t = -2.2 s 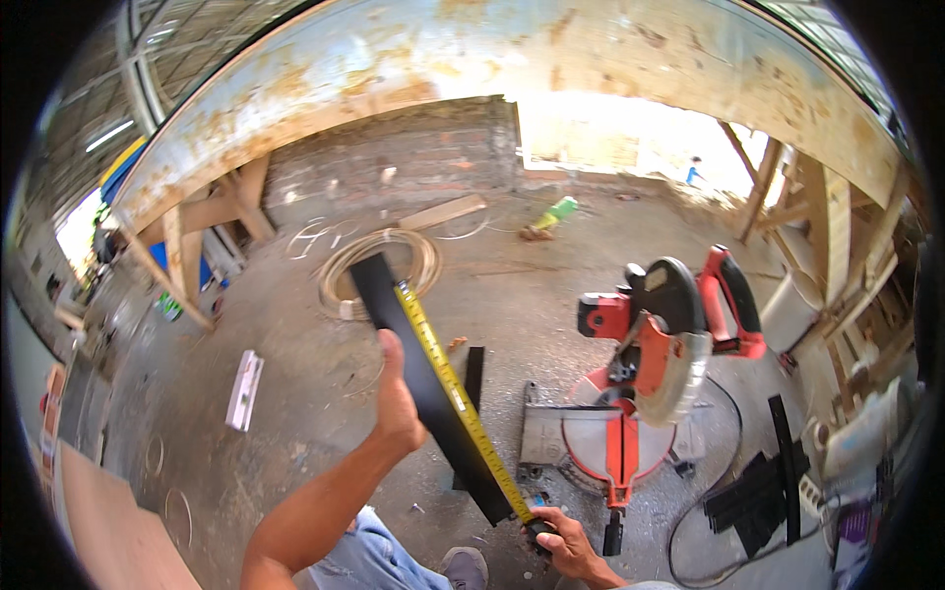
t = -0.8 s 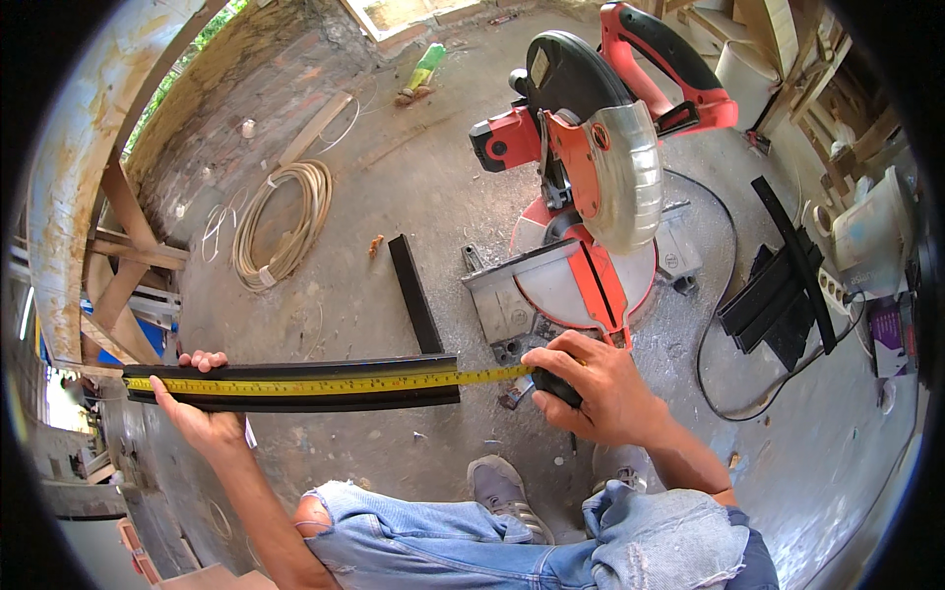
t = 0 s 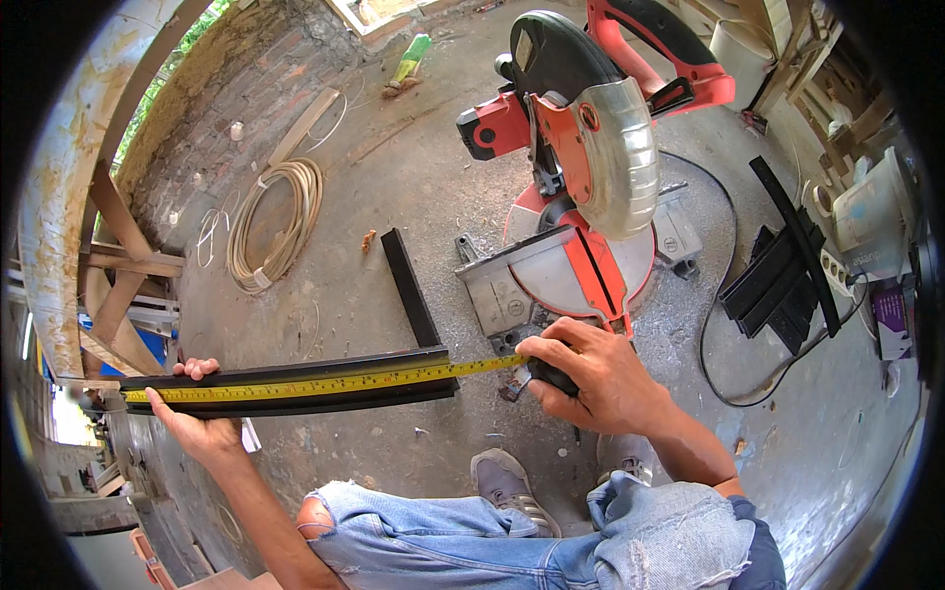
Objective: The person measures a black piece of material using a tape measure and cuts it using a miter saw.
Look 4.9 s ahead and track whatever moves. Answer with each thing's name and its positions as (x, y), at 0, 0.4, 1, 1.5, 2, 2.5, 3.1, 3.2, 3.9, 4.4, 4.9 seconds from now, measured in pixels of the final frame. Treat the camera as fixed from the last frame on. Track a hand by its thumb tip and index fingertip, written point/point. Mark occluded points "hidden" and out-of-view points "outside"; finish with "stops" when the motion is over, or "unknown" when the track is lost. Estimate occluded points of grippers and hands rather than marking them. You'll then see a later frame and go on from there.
black aluminium profile: (283, 389) (283, 388) (294, 371) (393, 297) (465, 298) stops
black and yellow tape measure: (552, 375) (551, 374) (567, 423) (558, 441) stops
red and black miter saw: (585, 115) (585, 115) (585, 115) (585, 115) (585, 115) (585, 115) (585, 115) (585, 115) (592, 118) (614, 212) (615, 209)
left hand: (151, 384)/(178, 372) (148, 383)/(178, 371) (156, 382)/(198, 356) (277, 295)/(318, 287) (370, 326)/(406, 300) (371, 315)/(405, 295) (532, 288)/(537, 263) (533, 287)/(536, 263) (557, 277)/(551, 258) stops
right hand: (545, 388)/(528, 346) (537, 388)/(528, 347) (558, 433)/(561, 405) (523, 399)/(532, 375) (552, 270)/(546, 286) (545, 265)/(539, 285) (552, 265)/(550, 285) (554, 273)/(550, 289) (622, 19)/outside (717, 216)/(754, 164) (719, 212)/(753, 160)

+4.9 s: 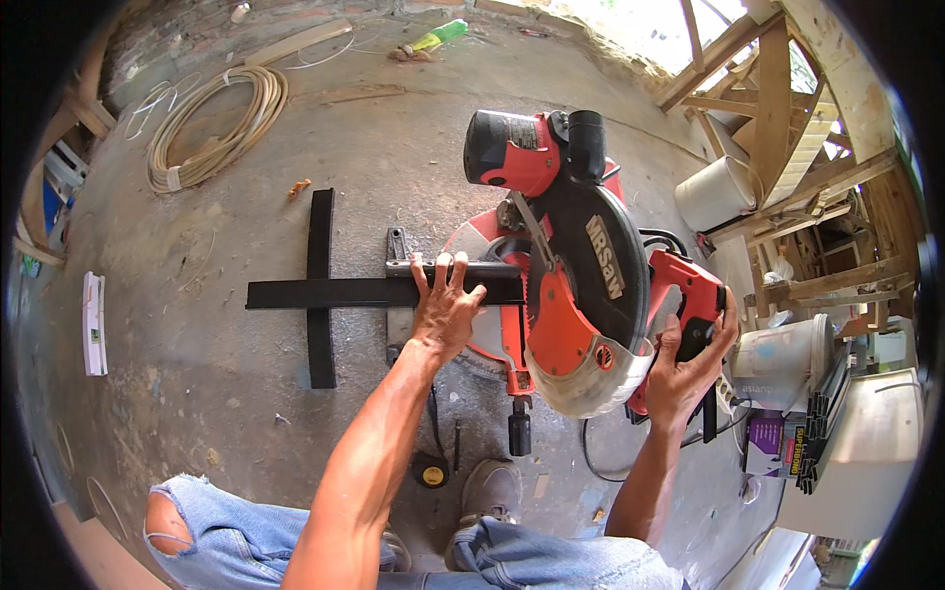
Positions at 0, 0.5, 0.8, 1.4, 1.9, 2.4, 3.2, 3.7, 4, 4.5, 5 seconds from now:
right hand: (678, 317)/(727, 289) (686, 312)/(719, 296) (695, 302)/(700, 290) (740, 260)/(689, 278) (733, 255)/(689, 275) (736, 256)/(691, 275) (736, 257)/(690, 276) (736, 261)/(688, 283) (736, 267)/(686, 286) (734, 275)/(684, 294) (728, 282)/(678, 296)

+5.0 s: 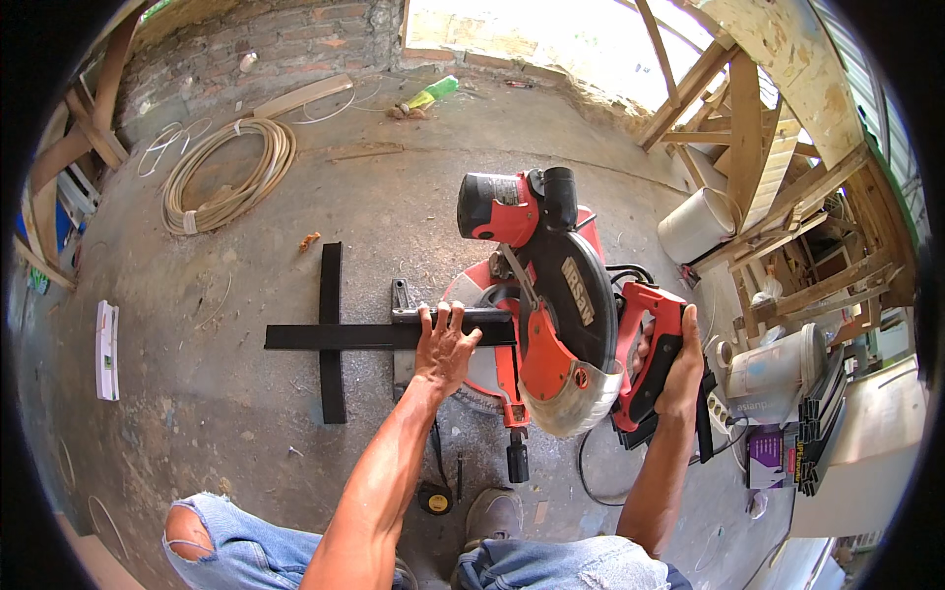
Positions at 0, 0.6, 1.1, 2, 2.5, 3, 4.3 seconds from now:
right hand: (696, 306)/(652, 325) (696, 308)/(651, 330) (696, 309)/(650, 331) (695, 313)/(647, 332) (694, 315)/(646, 334) (693, 315)/(648, 335) (688, 335)/(641, 349)

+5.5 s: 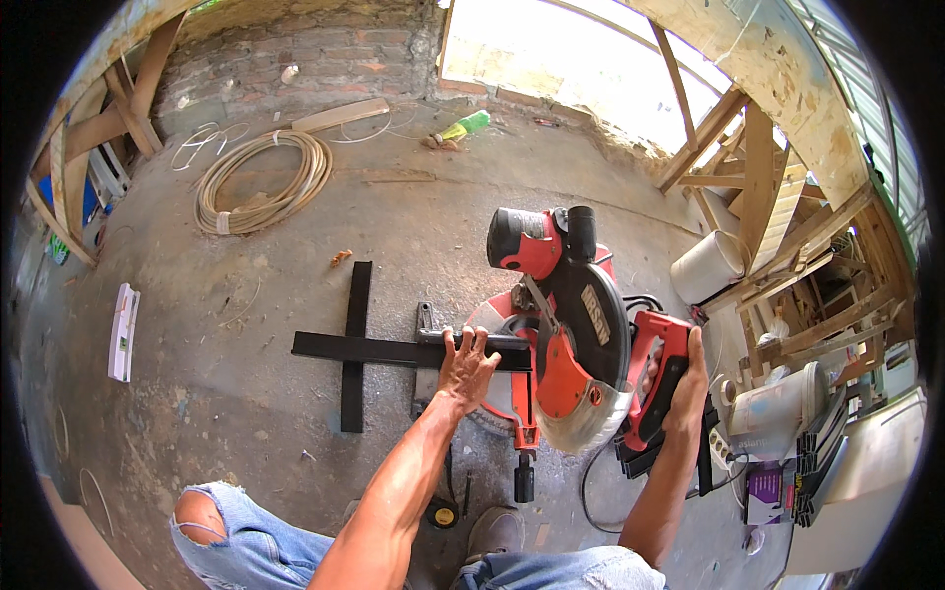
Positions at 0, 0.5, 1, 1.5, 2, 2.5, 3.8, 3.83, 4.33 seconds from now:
black aluminium profile: (412, 354) (412, 354) (412, 353) (413, 352) (415, 353) (426, 350) (275, 335) (273, 332) (243, 311)
black and yellow tape measure: (443, 513) (443, 513) (443, 513) (443, 513) (443, 513) (443, 513) (413, 402) (403, 399) (450, 440)
red and black miter saw: (583, 333) (586, 333) (581, 343) (573, 354) (597, 299) (597, 262) stops
left hand: (485, 368)/(492, 359) (487, 368)/(493, 360) (487, 373)/(493, 358) (485, 367)/(492, 358) (486, 377)/(492, 357) (464, 367)/(447, 341) (354, 352)/(352, 342) (355, 353)/(353, 344) (300, 313)/(294, 318)
right hand: (699, 327)/(661, 348) (701, 324)/(666, 344) (697, 355)/(656, 372) (676, 401)/(636, 394) (693, 259)/(670, 280) (715, 242)/(693, 246) (389, 431)/(403, 339) (383, 429)/(398, 338) (438, 455)/(438, 417)

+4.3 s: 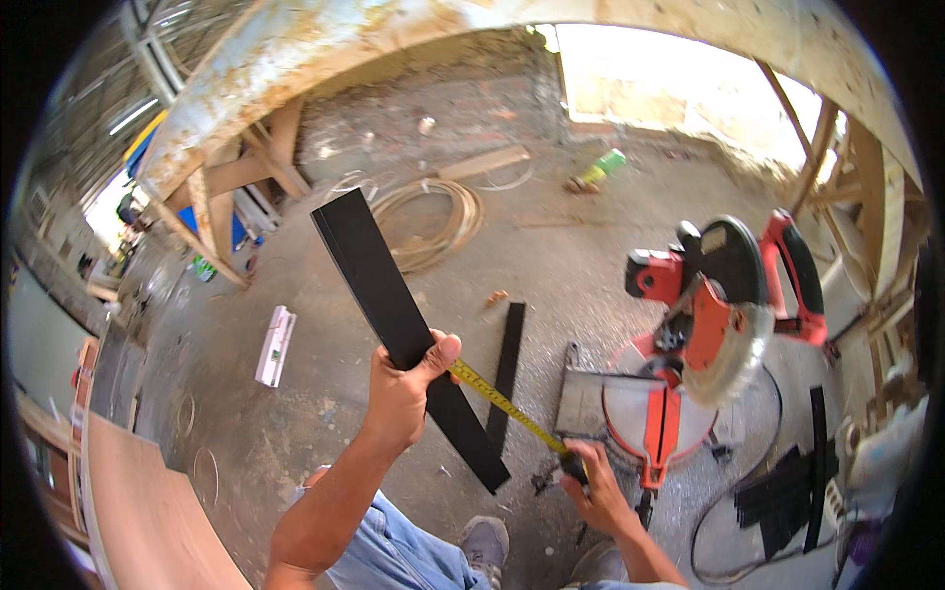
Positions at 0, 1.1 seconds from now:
black aluminium profile: (406, 342) (427, 374)
black and yellow tape measure: (573, 466) (557, 514)
left hand: (455, 347)/(449, 350) (366, 319)/(440, 346)
right hand: (562, 482)/(568, 448) (554, 519)/(552, 497)

